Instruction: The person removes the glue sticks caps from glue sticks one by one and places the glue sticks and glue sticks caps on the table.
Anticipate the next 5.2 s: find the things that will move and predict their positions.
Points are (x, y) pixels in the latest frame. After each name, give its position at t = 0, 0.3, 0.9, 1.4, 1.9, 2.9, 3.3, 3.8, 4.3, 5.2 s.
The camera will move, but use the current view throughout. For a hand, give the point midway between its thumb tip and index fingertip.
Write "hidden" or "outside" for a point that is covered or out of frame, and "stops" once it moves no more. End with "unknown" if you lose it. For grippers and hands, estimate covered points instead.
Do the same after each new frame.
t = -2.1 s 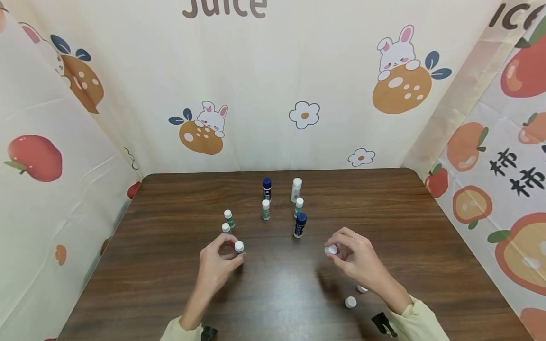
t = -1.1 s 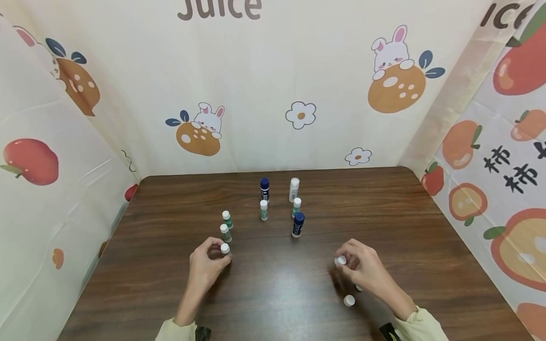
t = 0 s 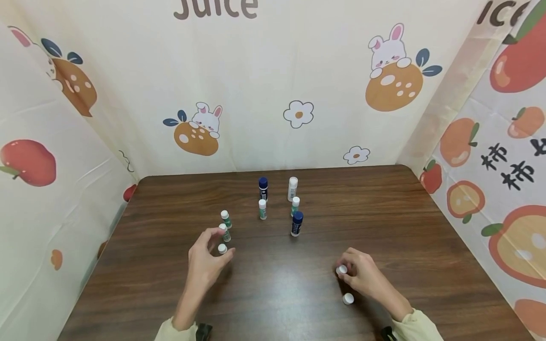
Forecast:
dark blue glue stick cap: (298, 216) (298, 216) (298, 216) (298, 216) (298, 216) (298, 216) (297, 216) (298, 217) (302, 221) (311, 230)
left hand: (227, 244) (235, 239) (251, 237) (263, 236) (272, 234) (290, 229) (294, 229) (299, 228) (298, 230) (301, 237)
right hand: (340, 276) (341, 278) (342, 281) (345, 270) (349, 259) (340, 247) (335, 242) (324, 234) (319, 229) (308, 233)

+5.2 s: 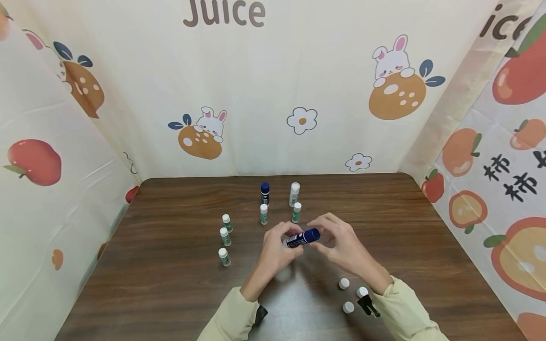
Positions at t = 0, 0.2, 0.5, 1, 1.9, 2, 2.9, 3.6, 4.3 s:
dark blue glue stick: (297, 241) (296, 242) (293, 245) (292, 247) (292, 247) (290, 248) (266, 259) (236, 271) (218, 276)
dark blue glue stick cap: (312, 235) (313, 237) (311, 240) (310, 243) (315, 236) (316, 236) (334, 243) (345, 254) (355, 264)
left hand: (303, 242) (302, 243) (300, 246) (299, 249) (295, 250) (293, 251) (269, 263) (239, 277) (220, 280)
right hand: (310, 238) (308, 243) (307, 246) (306, 249) (313, 242) (314, 241) (333, 248) (344, 259) (354, 269)

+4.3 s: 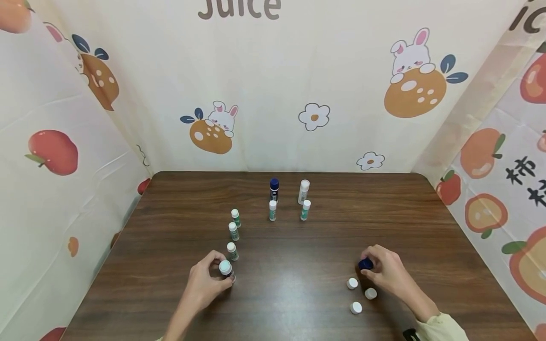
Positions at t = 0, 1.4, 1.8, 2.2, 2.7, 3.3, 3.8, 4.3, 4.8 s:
green glue stick: (273, 213) (273, 213) (273, 213) (273, 213) (273, 213) (271, 213) (274, 213) (279, 215) (287, 218)
white glue stick cap: (273, 205) (273, 205) (273, 205) (273, 205) (273, 205) (272, 206) (277, 206) (285, 208) (298, 213)
left hand: (228, 274) (243, 244) (260, 236) (271, 227) (272, 217) (274, 214) (277, 212) (282, 214) (293, 218)
right hand: (364, 269) (366, 268) (361, 260) (354, 251) (341, 240) (318, 225) (310, 218) (305, 214) (299, 217)

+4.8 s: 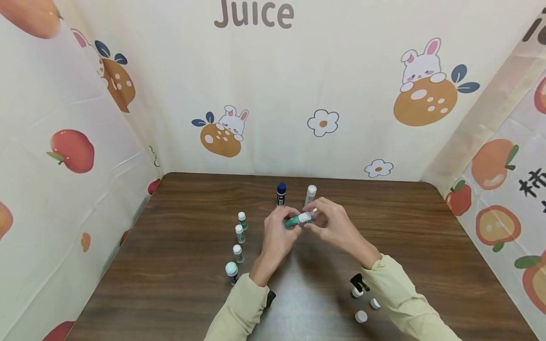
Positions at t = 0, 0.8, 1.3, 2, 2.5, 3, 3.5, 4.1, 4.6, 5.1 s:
green glue stick: (293, 222) (294, 226) (292, 225) (279, 220) (272, 219) (269, 220) stops
white glue stick cap: (305, 217) (308, 223) (314, 220) (331, 227) (348, 241) (355, 255) (356, 267) stops
left hand: (300, 222) (302, 228) (297, 227) (281, 222) (274, 220) (270, 222) (267, 221) (273, 214) (294, 213) (305, 220)
right hand: (305, 221) (307, 226) (312, 224) (330, 232) (346, 245) (354, 260) (358, 271) (357, 274) (356, 270) (357, 248)

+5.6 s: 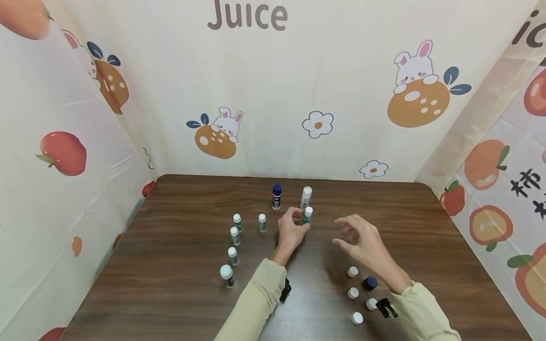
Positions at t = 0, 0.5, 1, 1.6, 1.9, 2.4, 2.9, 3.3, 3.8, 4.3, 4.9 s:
green glue stick: (307, 218) (308, 218) (302, 216) (302, 217) (304, 218) (305, 219) (299, 220) (295, 223) (284, 228) (271, 236) (263, 241)
white glue stick cap: (309, 210) (309, 212) (312, 211) (315, 215) (317, 216) (319, 217) (328, 217) (333, 219) (343, 231) (355, 244) (363, 258)
left hand: (306, 220) (310, 219) (307, 217) (307, 218) (309, 219) (310, 220) (301, 222) (296, 226) (285, 231) (273, 238) (264, 245)
right hand: (336, 234) (327, 224) (325, 216) (317, 217) (315, 218) (317, 220) (325, 220) (330, 224) (342, 235) (353, 248) (362, 262)

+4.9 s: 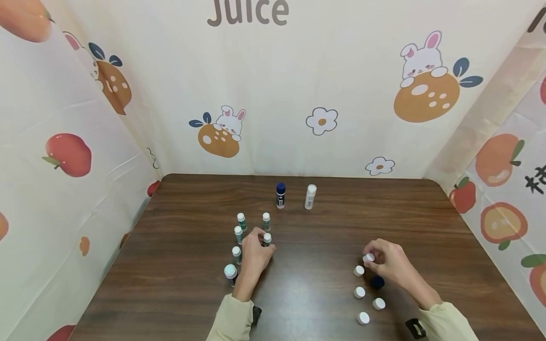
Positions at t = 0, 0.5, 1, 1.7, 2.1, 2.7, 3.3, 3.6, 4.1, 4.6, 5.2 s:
dark blue glue stick: (281, 195) (281, 195) (281, 195) (281, 195) (285, 195) (293, 195) (306, 197) (308, 201) (316, 206) (318, 216) (315, 223)
left hand: (268, 244) (275, 229) (291, 208) (285, 198) (284, 198) (293, 198) (305, 200) (306, 205) (312, 211) (313, 220) (312, 229)
right hand: (368, 262) (372, 267) (373, 266) (368, 251) (359, 242) (358, 236) (360, 234) (357, 225) (342, 213) (327, 218) (323, 226)

